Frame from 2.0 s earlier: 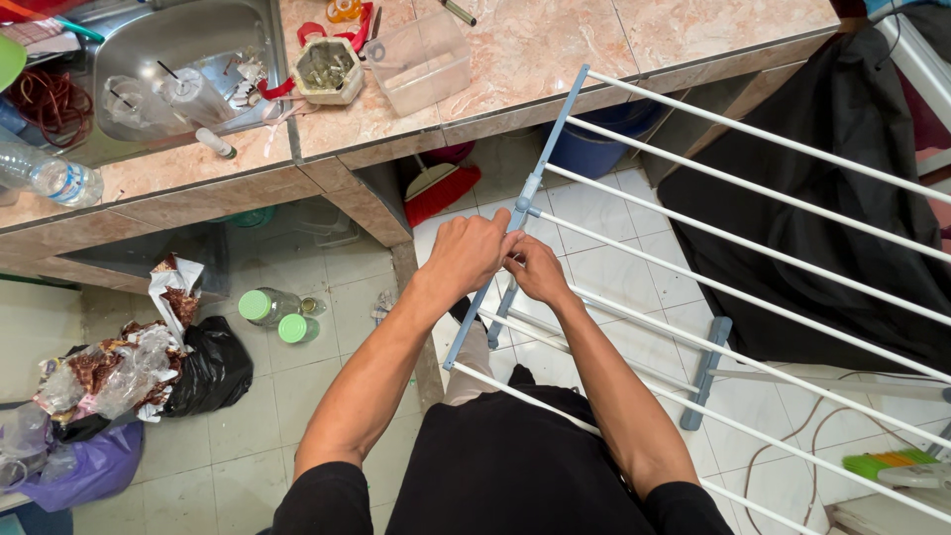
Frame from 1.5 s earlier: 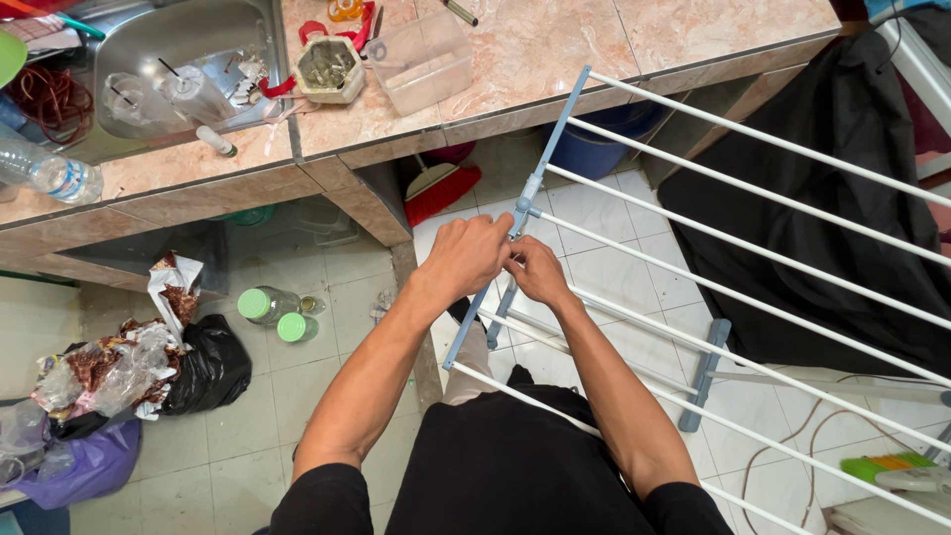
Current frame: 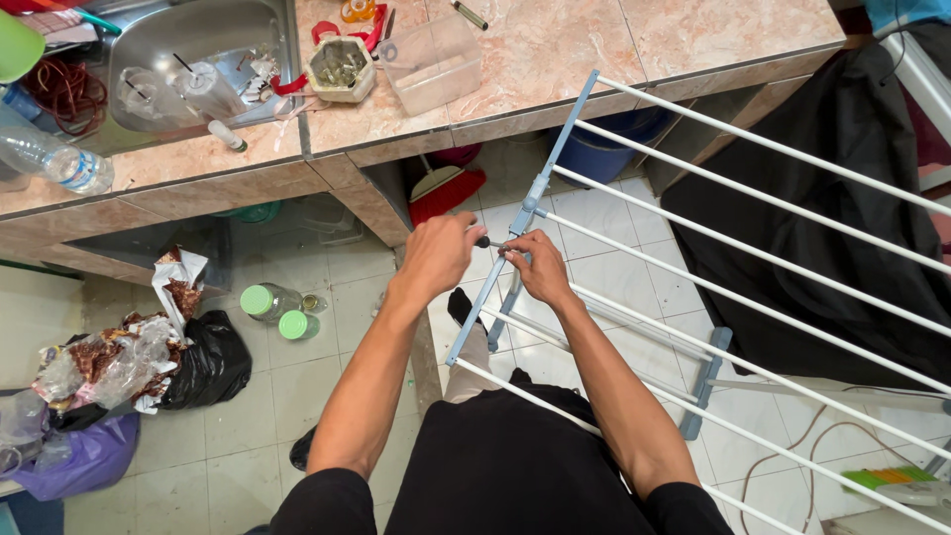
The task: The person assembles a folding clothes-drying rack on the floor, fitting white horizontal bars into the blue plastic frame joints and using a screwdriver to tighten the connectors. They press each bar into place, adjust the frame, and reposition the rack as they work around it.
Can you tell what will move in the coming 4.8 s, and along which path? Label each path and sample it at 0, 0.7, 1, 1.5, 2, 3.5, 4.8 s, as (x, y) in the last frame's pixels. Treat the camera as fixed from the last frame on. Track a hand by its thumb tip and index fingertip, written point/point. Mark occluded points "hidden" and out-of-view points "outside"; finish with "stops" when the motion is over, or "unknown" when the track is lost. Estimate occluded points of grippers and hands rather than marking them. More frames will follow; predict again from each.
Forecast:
black-handled screwdriver: (487, 244) (457, 249) (462, 258) (451, 281) (371, 256) (374, 81) (421, 35)
left hand: (479, 229)/(470, 227) (479, 271)/(475, 254) (496, 273)/(494, 271) (483, 290)/(481, 287) (404, 266)/(406, 263) (394, 98)/(395, 101) (423, 46)/(425, 46)
right hand: (508, 254)/(503, 249) (506, 265)/(507, 257) (500, 278)/(504, 267) (487, 293)/(489, 281) (410, 271)/(419, 257) (390, 91)/(393, 87) (425, 45)/(424, 46)

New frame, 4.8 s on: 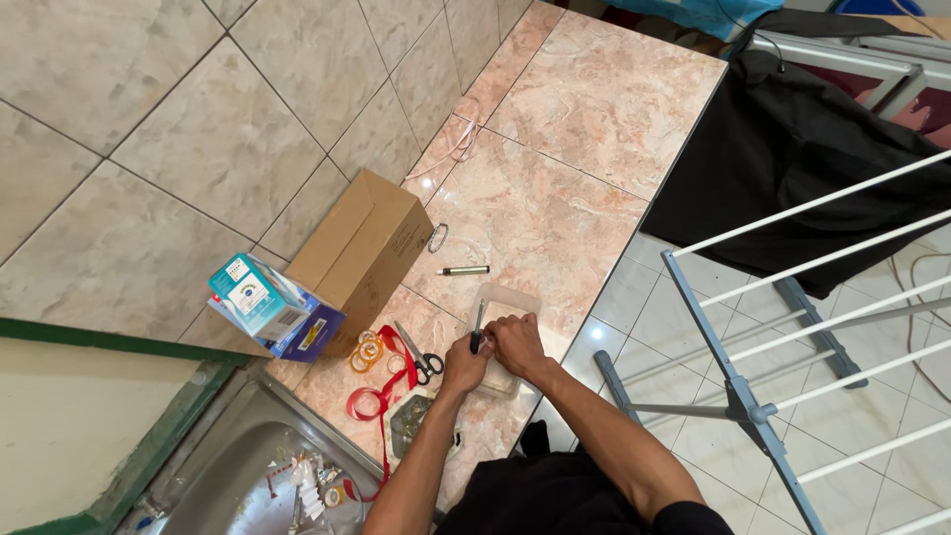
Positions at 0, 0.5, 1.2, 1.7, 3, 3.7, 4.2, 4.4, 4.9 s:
white and blue folding drying rack: (832, 379) (832, 379) (832, 379) outside outside outside outside outside outside
black-handled screwdriver: (477, 330) (480, 329) (636, 365) (731, 409) (695, 496) (811, 501) (854, 419) (870, 416) outside
left hand: (493, 341)/(485, 335) (497, 337)/(490, 324) (653, 374)/(649, 366) (770, 426)/(731, 398) (723, 495)/(686, 478) (823, 499)/(797, 481) (851, 425)/(834, 404) (871, 421)/(848, 399) (934, 464)/(939, 440)
right hand: (493, 339)/(489, 337) (505, 340)/(501, 336) (735, 350)/(732, 341) (852, 413)/(850, 404) (848, 437)/(842, 399) (887, 445)/(862, 399) outside/(939, 348) outside outside

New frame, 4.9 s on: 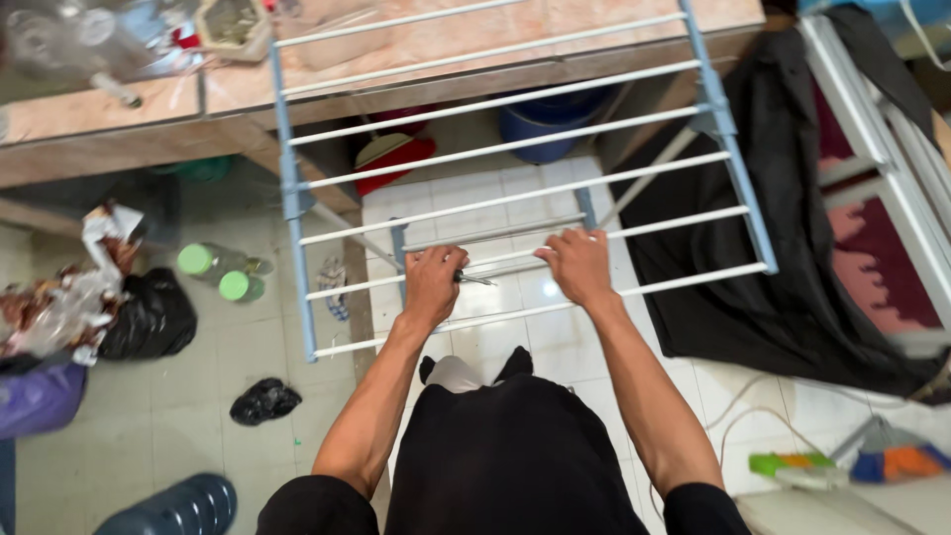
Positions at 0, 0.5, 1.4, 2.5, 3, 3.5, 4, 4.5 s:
white and blue folding drying rack: (513, 153) (506, 144) (529, 150) (592, 194) (590, 198) (552, 166) (554, 165) (599, 189)
black-handled screwdriver: (467, 278) (416, 284) (320, 235) (339, 230) (384, 182) (344, 203) (365, 240) (417, 274)
left hand: (450, 272)/(465, 259) (399, 287)/(414, 262) (319, 238)/(314, 220) (353, 236)/(344, 219) (364, 192)/(387, 160) (322, 217)/(343, 181) (354, 253)/(366, 224) (410, 287)/(420, 255)
right hand: (537, 250)/(548, 246) (533, 237)/(545, 235) (547, 248)/(562, 252) (477, 249)/(510, 241) (466, 251)/(493, 250) (454, 246)/(478, 237) (500, 248)/(517, 230) (561, 260)/(568, 244)

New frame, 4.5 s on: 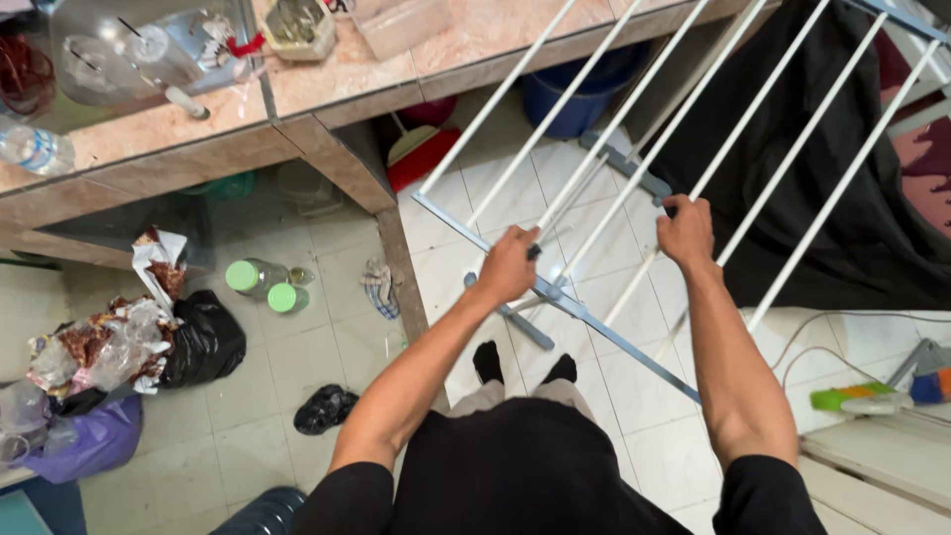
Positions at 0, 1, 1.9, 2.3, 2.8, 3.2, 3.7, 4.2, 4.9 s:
white and blue folding drying rack: (661, 156) (635, 177) (643, 175) (650, 153) stops
black-handled screwdriver: (535, 250) (428, 273) (440, 275) (428, 249) (382, 180) (369, 73) (394, 50) (409, 38) (406, 40)
left hand: (530, 264)/(536, 230) (427, 281)/(428, 262) (447, 277)/(444, 265) (411, 250)/(407, 251) (369, 197)/(371, 183) (362, 91)/(358, 73) (383, 66)/(385, 57) (391, 63)/(396, 56) (389, 68)/(393, 66)
right hand: (661, 223)/(665, 207) (468, 298)/(472, 267) (467, 282)/(470, 268) (457, 245)/(456, 232) (413, 161)/(426, 146) (381, 77)/(392, 57) (397, 67)/(409, 51) (406, 57)/(418, 51) (407, 64)/(420, 54)

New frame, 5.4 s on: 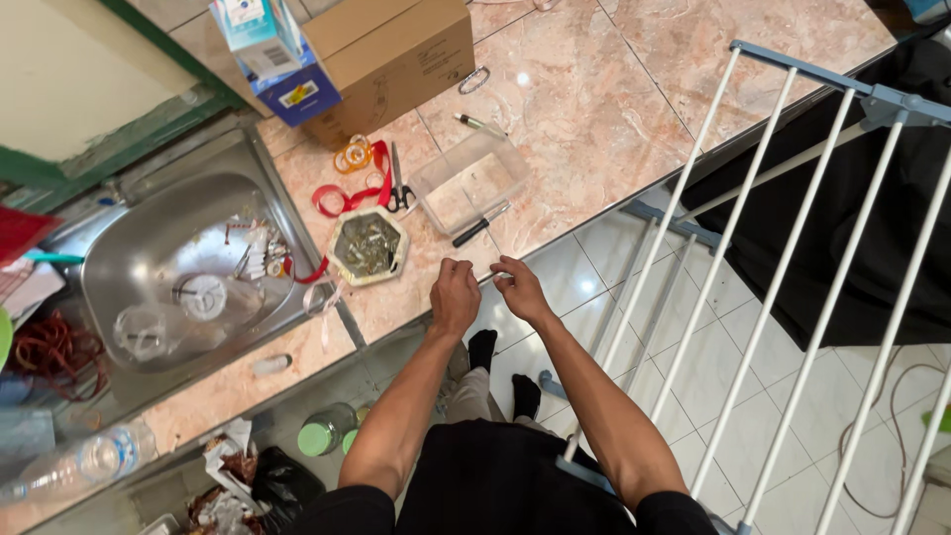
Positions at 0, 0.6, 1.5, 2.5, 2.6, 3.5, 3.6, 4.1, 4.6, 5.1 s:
white and blue folding drying rack: (788, 290) (788, 290) (769, 283) (739, 290) (746, 288) (788, 356) (793, 366) (788, 354) (782, 347) (771, 372)
left hand: (471, 274)/(471, 267) (518, 389)/(519, 382) outside/(705, 504) (684, 490)/(623, 464) (676, 488)/(617, 460) (591, 422)/(564, 389) (593, 427)/(568, 397) outside/(566, 505) (568, 525)/(559, 493) (567, 534)/(556, 502)
right hand: (495, 280)/(492, 268) (571, 357)/(563, 340) (920, 483)/(911, 467) (852, 533)/(853, 512) outside/(846, 516) outside outside outside/(686, 532) outside/(619, 532) outside

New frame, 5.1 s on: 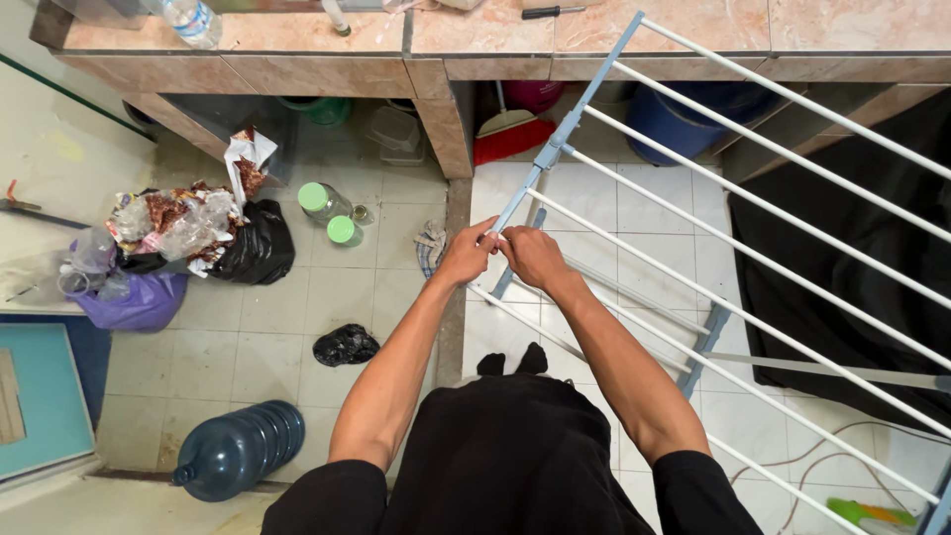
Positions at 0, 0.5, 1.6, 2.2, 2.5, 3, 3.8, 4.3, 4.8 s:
white and blue folding drying rack: (736, 267) (726, 259) (723, 256) (720, 252) (715, 252) (708, 283) (712, 275) (786, 311) (782, 312)
left hand: (494, 234)/(499, 217) (501, 199)/(504, 175) (504, 205)/(507, 183) (477, 237)/(484, 229) (463, 264)/(471, 271) (472, 266)/(474, 274) (478, 268)/(479, 269) (553, 351)/(564, 339) (637, 404)/(646, 394)
right hand: (498, 241)/(502, 245) (509, 204)/(515, 194) (507, 207)/(521, 217) (510, 212)/(518, 195) (462, 304)/(476, 295) (455, 302)/(466, 298) (452, 312)/(464, 306) (563, 358)/(577, 349) (767, 468)/(789, 478)

